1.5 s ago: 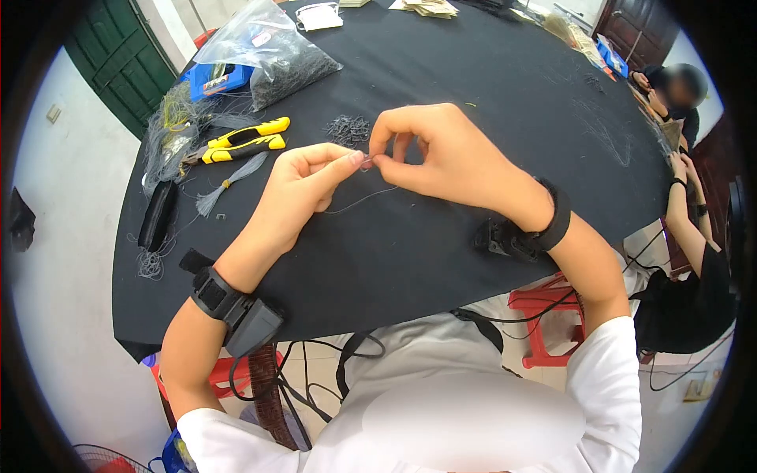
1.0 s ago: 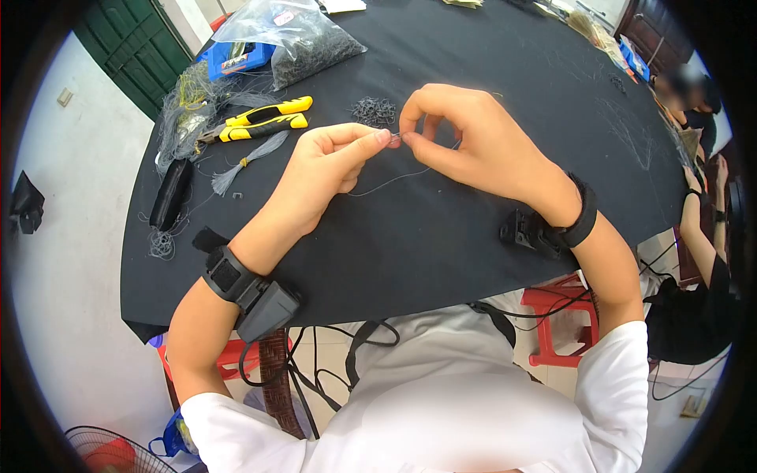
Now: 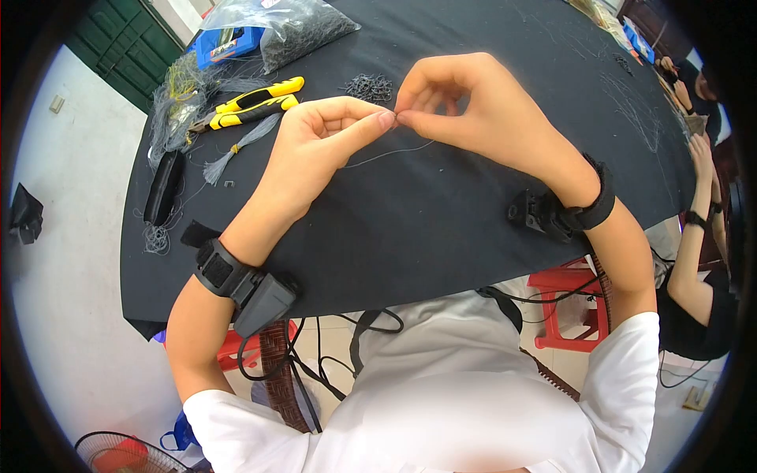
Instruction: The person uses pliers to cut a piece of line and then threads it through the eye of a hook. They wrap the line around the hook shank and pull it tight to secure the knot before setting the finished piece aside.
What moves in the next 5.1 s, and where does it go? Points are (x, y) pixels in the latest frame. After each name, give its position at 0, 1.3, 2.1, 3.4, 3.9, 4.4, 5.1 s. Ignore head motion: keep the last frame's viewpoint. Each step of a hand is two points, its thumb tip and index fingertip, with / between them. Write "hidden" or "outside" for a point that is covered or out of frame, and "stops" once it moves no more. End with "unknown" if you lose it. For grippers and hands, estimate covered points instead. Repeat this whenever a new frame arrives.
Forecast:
small dark fishing hook: (395, 117) (394, 109) (393, 108) (392, 110) (392, 109) (391, 108) (424, 96)
piece of thin grey fishing line: (419, 148) (423, 146) (423, 146) (420, 145) (421, 144) (401, 150) (431, 72)
left hand: (387, 122)/(392, 124) (381, 113)/(386, 112) (379, 108)/(384, 108) (380, 112)/(384, 108) (378, 112)/(382, 108) (377, 103)/(379, 105) (408, 85)/(414, 88)
right hand: (414, 120)/(413, 112) (415, 115)/(415, 106) (413, 113)/(412, 105) (417, 117)/(417, 110) (418, 116)/(415, 109) (412, 134)/(406, 117) (471, 36)/(454, 39)

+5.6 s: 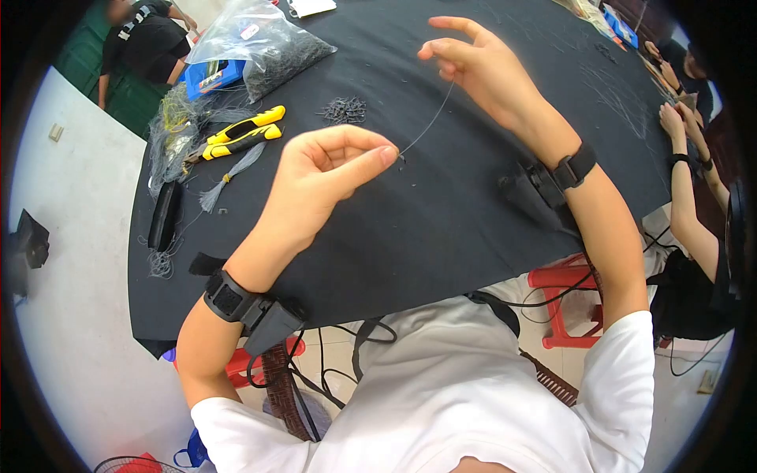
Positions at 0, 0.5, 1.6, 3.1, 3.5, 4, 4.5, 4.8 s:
small dark fishing hook: (402, 160) (373, 129) (377, 133) (371, 127) (360, 125) stops
piece of thin grey fishing line: (431, 124) (378, 163) (383, 164) (393, 152) (399, 160) (378, 171) (356, 149) (367, 137)
left hand: (387, 155)/(391, 150) (360, 132)/(364, 123) (362, 143)/(366, 131) (359, 137)/(359, 125) (346, 126)/(348, 113) (343, 118)/(347, 108) stops
right hand: (437, 46)/(427, 27) (403, 99)/(372, 56) (396, 126)/(358, 76) (381, 127)/(383, 126) (384, 115)/(385, 122) (372, 155)/(372, 155) (378, 147)/(381, 136) (389, 129)/(388, 123)

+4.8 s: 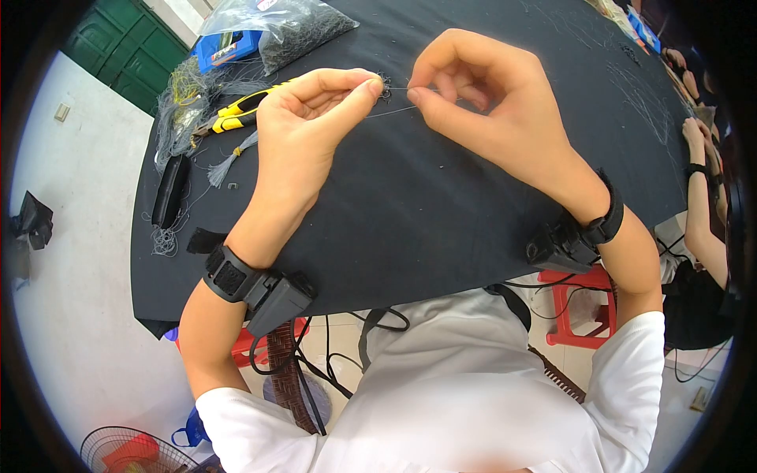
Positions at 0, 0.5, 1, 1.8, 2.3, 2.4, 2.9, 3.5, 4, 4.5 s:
small dark fishing hook: (388, 92) (389, 94) (393, 97) (383, 87) (392, 95) (395, 96) (396, 97) (400, 98) (414, 110) (391, 86)
piece of thin grey fishing line: (400, 110) (398, 107) (409, 104) (398, 109) (405, 103) (408, 102) (403, 107) (419, 103) (426, 154) (385, 112)
left hand: (373, 88)/(373, 75) (373, 92)/(373, 78) (376, 98)/(378, 82) (370, 85)/(371, 74) (377, 89)/(377, 78) (379, 92)/(379, 79) (380, 92)/(380, 80) (382, 96)/(384, 82) (391, 103)/(398, 91) (377, 85)/(383, 76)
right hand: (427, 103)/(426, 96) (426, 105)/(426, 100) (431, 85)/(433, 80) (428, 115)/(436, 102) (432, 101)/(435, 90) (434, 96)/(435, 87) (432, 104)/(429, 94) (434, 80)/(434, 75) (415, 109)/(414, 112) (405, 126)/(409, 121)

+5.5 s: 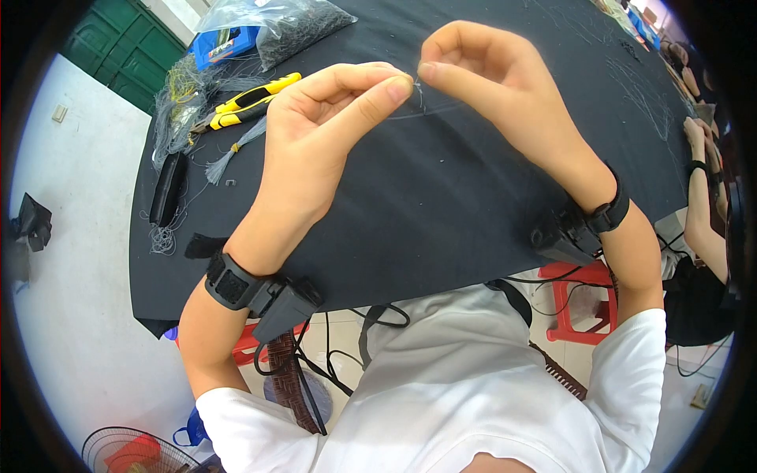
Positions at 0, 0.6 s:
small dark fishing hook: (420, 92) (402, 80)
piece of thin grey fishing line: (426, 114) (394, 103)
right hand: (429, 75)/(427, 73) (412, 128)/(422, 121)

